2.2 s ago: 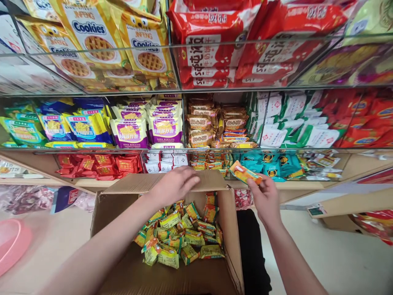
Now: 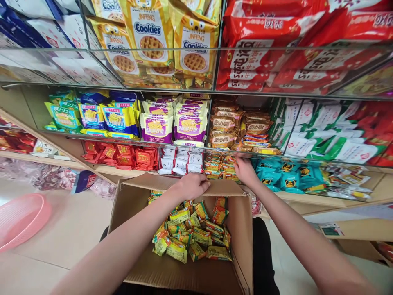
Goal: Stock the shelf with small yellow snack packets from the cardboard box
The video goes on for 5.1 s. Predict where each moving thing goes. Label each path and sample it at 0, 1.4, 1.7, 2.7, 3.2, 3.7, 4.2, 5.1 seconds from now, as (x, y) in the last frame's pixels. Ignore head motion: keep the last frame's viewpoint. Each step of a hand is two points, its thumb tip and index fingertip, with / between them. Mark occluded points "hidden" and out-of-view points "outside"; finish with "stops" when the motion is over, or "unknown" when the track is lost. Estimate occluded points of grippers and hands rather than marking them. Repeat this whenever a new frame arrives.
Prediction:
left hand: (210, 183)/(207, 186) (209, 187)/(207, 188) (208, 186)/(207, 186) (206, 187)/(205, 188) (206, 188)/(205, 189) (207, 187)/(206, 186) (199, 183)/(208, 178) (178, 218)/(178, 223)

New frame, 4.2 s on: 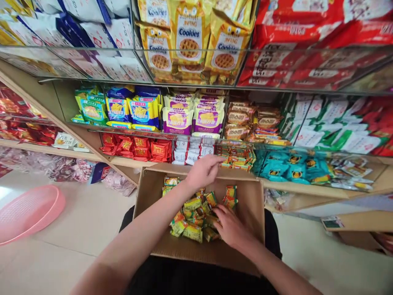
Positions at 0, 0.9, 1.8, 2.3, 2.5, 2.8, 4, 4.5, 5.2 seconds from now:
small yellow snack packet: hidden (201, 213) (223, 227) (234, 234) (232, 233) (238, 215) hidden hidden hidden
left hand: (216, 169)/(224, 166) (199, 199)/(198, 205) (216, 235)/(215, 220) unknown
right hand: (218, 221)/(213, 212) (206, 219)/(207, 215) (235, 215)/(230, 218) (242, 217)/(236, 220) (242, 218)/(237, 221) (255, 209)/(252, 212) (227, 145)/(228, 144) (226, 147)/(227, 143) (271, 180)/(266, 175)

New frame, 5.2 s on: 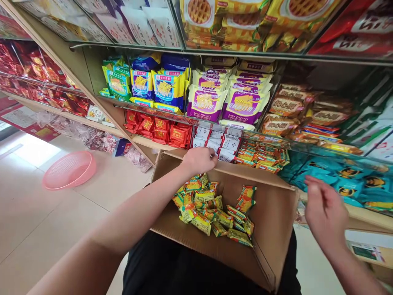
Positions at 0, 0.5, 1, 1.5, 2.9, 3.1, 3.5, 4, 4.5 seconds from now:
left hand: (216, 156)/(213, 158) (215, 157)/(213, 155) (233, 202)/(234, 196) (232, 190)/(232, 209) (215, 153)/(210, 157) (214, 152)/(209, 158) (215, 152)/(210, 157) (214, 155)/(209, 159) (215, 157)/(210, 160)
right hand: (313, 190)/(305, 182) (209, 201)/(207, 194) (245, 221)/(240, 200) (249, 216)/(236, 212) unknown

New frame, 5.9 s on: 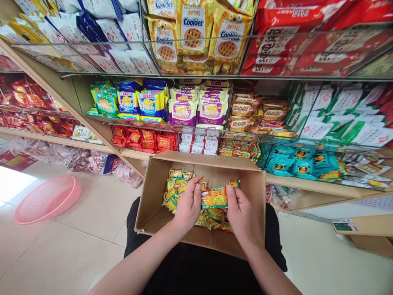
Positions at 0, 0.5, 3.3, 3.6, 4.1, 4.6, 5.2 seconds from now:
left hand: (200, 186)/(203, 179) (204, 185)/(208, 179) (197, 154)/(197, 155) (198, 154)/(197, 155) (198, 157)/(196, 158) (193, 183)/(195, 174) (212, 207)/(211, 201)

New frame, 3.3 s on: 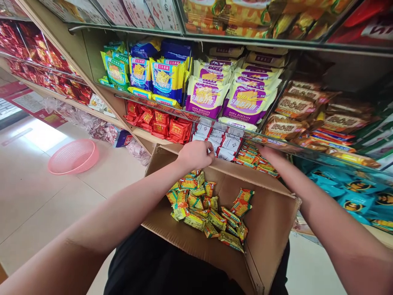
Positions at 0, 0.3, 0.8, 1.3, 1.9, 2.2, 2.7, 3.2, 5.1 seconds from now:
small yellow snack packet: hidden hidden hidden (219, 212) (215, 216) (216, 224) (212, 223) (211, 247) hidden
left hand: (212, 153)/(211, 153) (212, 153)/(211, 152) (212, 157)/(209, 156) (198, 190)/(204, 179) (217, 230)/(216, 216) (218, 236)/(219, 222) (213, 203)/(220, 203) (230, 231)/(234, 226) (212, 155)/(211, 153)

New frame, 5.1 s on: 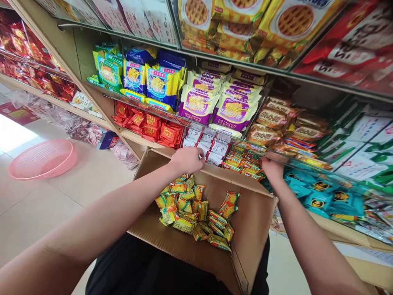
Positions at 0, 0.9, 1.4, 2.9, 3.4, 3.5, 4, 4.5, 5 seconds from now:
small yellow snack packet: hidden hidden (215, 212) (280, 212) hidden hidden hidden hidden hidden
left hand: (203, 160)/(202, 159) (205, 162)/(199, 164) (203, 159)/(206, 156) (229, 195)/(226, 192) (208, 161)/(204, 160) stops
right hand: (263, 153)/(261, 154) (216, 223)/(209, 217) (222, 215)/(223, 206) (280, 223)/(275, 207) (262, 163)/(265, 159) unknown

